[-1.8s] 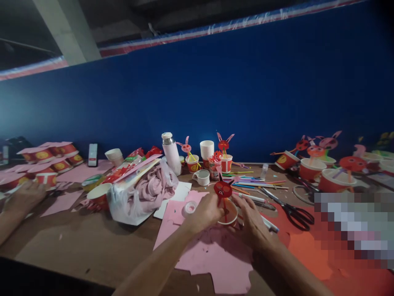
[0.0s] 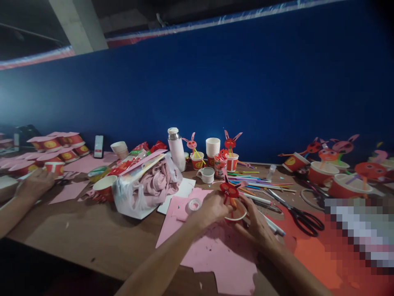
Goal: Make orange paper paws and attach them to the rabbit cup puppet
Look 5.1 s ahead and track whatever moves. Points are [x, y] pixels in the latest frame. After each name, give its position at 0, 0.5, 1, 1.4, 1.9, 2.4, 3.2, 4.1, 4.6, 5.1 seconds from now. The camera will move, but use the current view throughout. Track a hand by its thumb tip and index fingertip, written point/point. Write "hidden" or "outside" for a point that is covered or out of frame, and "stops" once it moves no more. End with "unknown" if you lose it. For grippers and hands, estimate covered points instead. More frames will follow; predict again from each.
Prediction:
red rabbit paper cup puppet: [233, 207] [235, 204] [231, 203] [229, 204] [229, 203] [235, 206] [239, 205] [241, 206] [238, 215] [234, 218]
right hand: [234, 220]/[238, 195] [239, 214]/[242, 190] [245, 203]/[239, 198] [244, 204]/[240, 208] [244, 202]/[237, 203] [241, 208]/[239, 190] [244, 204]/[241, 189] [246, 203]/[243, 189] [243, 210]/[240, 193] [240, 214]/[236, 194]

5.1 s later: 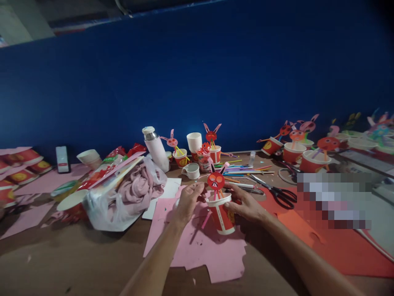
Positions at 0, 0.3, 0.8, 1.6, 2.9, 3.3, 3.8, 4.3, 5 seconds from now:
left hand: [205, 184]/[206, 188] [205, 184]/[208, 188] [210, 190]/[213, 183] [202, 184]/[207, 186] [206, 186]/[205, 189] [206, 187]/[206, 190] [205, 187]/[205, 191] [203, 184]/[204, 190] [219, 199]/[215, 181]
right hand: [225, 204]/[221, 185] [225, 204]/[220, 185] [222, 208]/[217, 191] [221, 209]/[218, 196] [222, 209]/[218, 195] [222, 209]/[218, 195] [222, 209]/[218, 195] [222, 209]/[218, 194] [227, 198]/[224, 183]

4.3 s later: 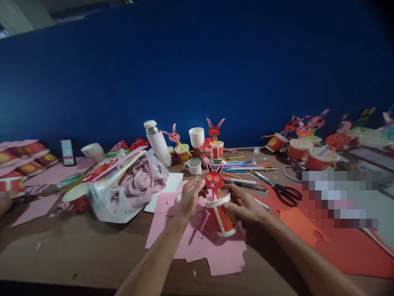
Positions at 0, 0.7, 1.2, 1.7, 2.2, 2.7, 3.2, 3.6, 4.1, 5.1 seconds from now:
red rabbit paper cup puppet: [220, 210] [222, 200] [211, 189] [210, 188] [208, 187] [209, 173] [216, 174] [214, 174] stops
left hand: [204, 179]/[206, 186] [221, 195]/[217, 177] [209, 186]/[203, 166] unknown
right hand: [224, 204]/[220, 190] [229, 194]/[226, 179] [232, 188]/[227, 180] [233, 184]/[232, 179] [232, 185]/[230, 183] [253, 169]/[251, 167] [246, 172]/[245, 171] [244, 173]/[244, 172] [252, 170]/[250, 170] [258, 207]/[261, 206]

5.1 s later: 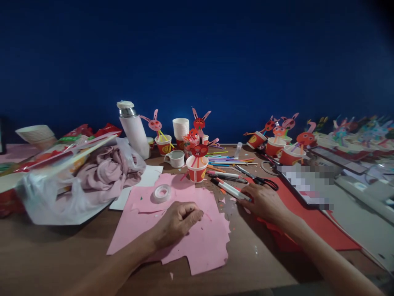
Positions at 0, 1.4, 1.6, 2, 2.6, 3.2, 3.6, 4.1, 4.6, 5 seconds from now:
orange paper piece: [277, 225] [277, 225] [262, 212] [215, 213] [226, 211] [234, 203] [232, 202] [222, 203] [214, 200] [212, 200]
left hand: [201, 212]/[196, 224] [196, 207]/[197, 218] [178, 188]/[170, 208] [143, 169]/[143, 175] [142, 200]/[139, 205] [144, 199]/[140, 206] [143, 199]/[137, 207] [139, 195]/[138, 200] [169, 191]/[168, 190] [209, 203]/[204, 205]
right hand: [239, 198]/[242, 197] [262, 195]/[258, 196] [260, 197]/[258, 198] [226, 186]/[225, 189] [226, 185]/[225, 189] [232, 182]/[229, 185] [231, 182]/[228, 185] [224, 182]/[224, 186] [218, 183]/[218, 185] [215, 185]/[215, 188]

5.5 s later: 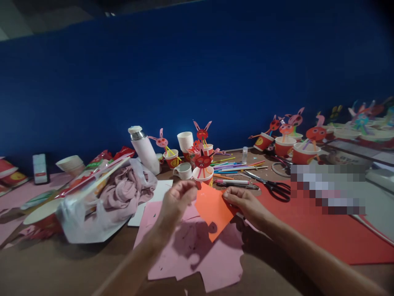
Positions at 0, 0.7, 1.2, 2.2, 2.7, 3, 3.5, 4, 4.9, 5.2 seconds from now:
orange paper piece: [214, 210] [212, 220] [214, 216] [217, 207] [215, 210] [209, 207] [200, 203] [192, 204] [189, 216] [183, 218]
left hand: [199, 188]/[197, 186] [200, 161]/[199, 168] [201, 163]/[200, 166] [190, 175]/[190, 171] [215, 210]/[213, 210] [204, 207]/[203, 207] [197, 204]/[196, 205] [189, 207]/[187, 208] [186, 221]/[183, 220] [180, 226]/[177, 224]
right hand: [222, 194]/[227, 203] [221, 202]/[225, 209] [223, 197]/[227, 205] [225, 192]/[228, 198] [224, 193]/[227, 201] [231, 194]/[233, 199] [234, 210]/[235, 207] [236, 207]/[237, 207] [245, 189]/[243, 192] [244, 200]/[244, 205]

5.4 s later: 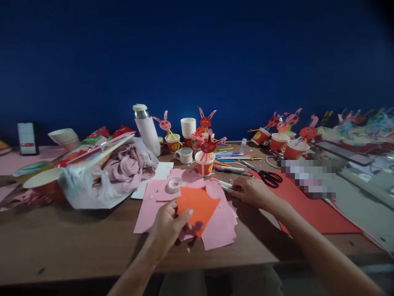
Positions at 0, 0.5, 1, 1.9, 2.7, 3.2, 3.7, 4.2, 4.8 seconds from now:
orange paper piece: [197, 208] [205, 216] [203, 220] stops
small translucent glue stick: [243, 146] [243, 146] [243, 146] [243, 146] [234, 161] [212, 209] [211, 213] stops
left hand: [195, 210]/[191, 206] [193, 215]/[192, 196] [178, 171]/[180, 171] [168, 173]/[172, 173] [182, 181]/[186, 182] [203, 208]/[209, 200] [207, 213]/[214, 206] [209, 211]/[212, 207] [208, 215]/[214, 208]
right hand: [231, 190]/[234, 192] [235, 189]/[237, 191] [237, 184]/[240, 188] [244, 168]/[242, 171] [231, 156]/[232, 158] [209, 213]/[210, 211] [207, 217]/[214, 217] [214, 217]/[212, 204] [245, 184]/[243, 185]

